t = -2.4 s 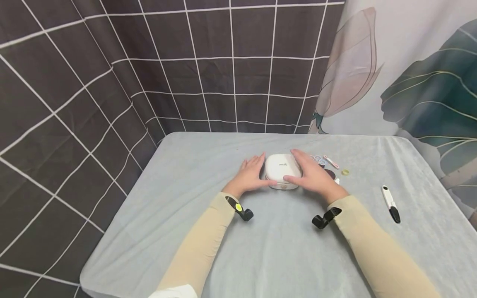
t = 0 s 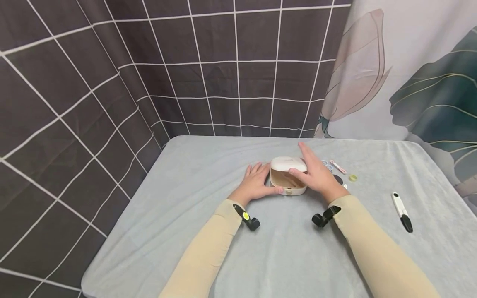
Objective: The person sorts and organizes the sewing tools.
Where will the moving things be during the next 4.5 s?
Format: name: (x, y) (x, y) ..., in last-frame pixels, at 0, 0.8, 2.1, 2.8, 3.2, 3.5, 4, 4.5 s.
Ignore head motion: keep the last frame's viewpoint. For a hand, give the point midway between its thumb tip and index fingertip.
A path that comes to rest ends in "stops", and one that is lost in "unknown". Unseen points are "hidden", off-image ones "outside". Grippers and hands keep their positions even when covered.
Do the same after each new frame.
white sewing box with hinged lid: (288, 176) (288, 173) (289, 166) stops
right hand: (298, 155) (299, 139) (301, 130) (303, 132) (305, 133) (313, 129) (311, 157) (304, 173)

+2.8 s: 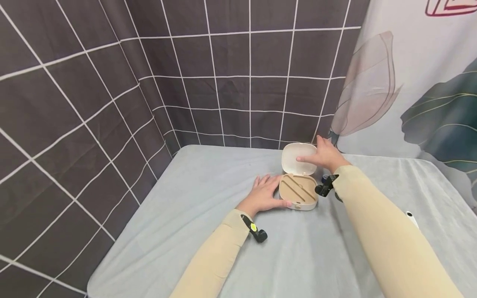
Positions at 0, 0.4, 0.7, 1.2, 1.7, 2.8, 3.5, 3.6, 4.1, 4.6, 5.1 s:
tan divided tray: (298, 190) (298, 190) (298, 190) (298, 190) (298, 190) (298, 190) (295, 190) (295, 189) (296, 186) (310, 179) (338, 171)
right hand: (312, 146) (314, 147) (322, 144) (320, 171) (313, 187) (311, 181) (300, 187) (300, 187) (302, 182) (319, 176) (347, 168)

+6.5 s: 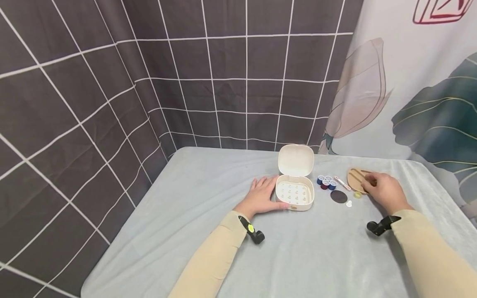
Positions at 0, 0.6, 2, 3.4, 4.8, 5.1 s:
slate blue thread spool: (320, 180) (320, 180) (318, 176) (287, 180) (283, 183) (283, 183)
right hand: (370, 180) (343, 162) (323, 173) (290, 180) (288, 184) (288, 183)

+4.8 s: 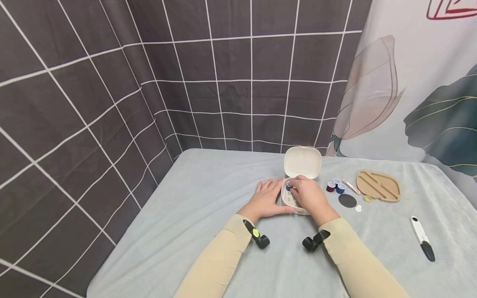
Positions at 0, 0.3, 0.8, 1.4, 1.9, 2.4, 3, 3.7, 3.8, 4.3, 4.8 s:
maroon thread spool: (330, 187) (330, 187) (330, 187) (330, 187) (331, 186) (331, 185) (326, 178) (316, 178) (314, 178) (306, 182) (299, 184)
right hand: (294, 187) (294, 186) (312, 177) (333, 182) (334, 186) (334, 184) (331, 175) (320, 179) (318, 179) (309, 181) (302, 186)

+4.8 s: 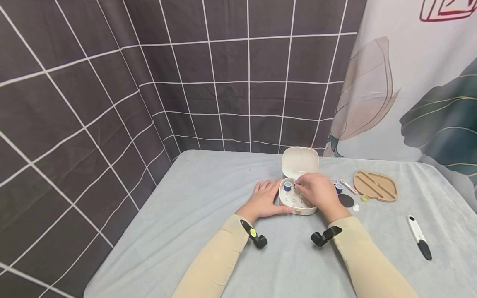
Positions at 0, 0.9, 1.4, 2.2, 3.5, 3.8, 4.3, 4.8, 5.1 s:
blue thread spool: (338, 189) (338, 189) (338, 189) hidden (339, 185) (337, 183) (332, 178) (316, 180) (307, 184)
right hand: (300, 186) (298, 187) (300, 187) (339, 177) (343, 185) (341, 183) (336, 178) (321, 181) (312, 184)

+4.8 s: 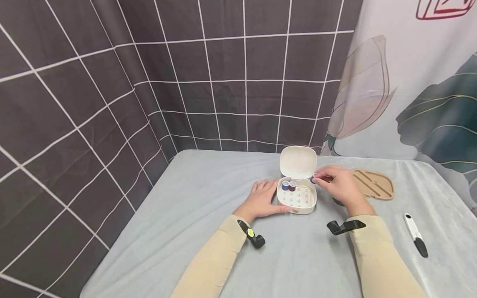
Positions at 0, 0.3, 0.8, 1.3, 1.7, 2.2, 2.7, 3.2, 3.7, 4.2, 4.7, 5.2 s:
blue thread spool: (314, 180) (305, 183) (301, 186) stops
navy thread spool: hidden hidden hidden hidden hidden hidden hidden (331, 181) (327, 176) (314, 179) (309, 183) (307, 186)
right hand: (318, 180) (310, 183) (305, 189) (304, 189) (303, 189) (304, 187) (332, 173) (333, 178) (330, 177) (316, 181) (312, 188) (311, 189)

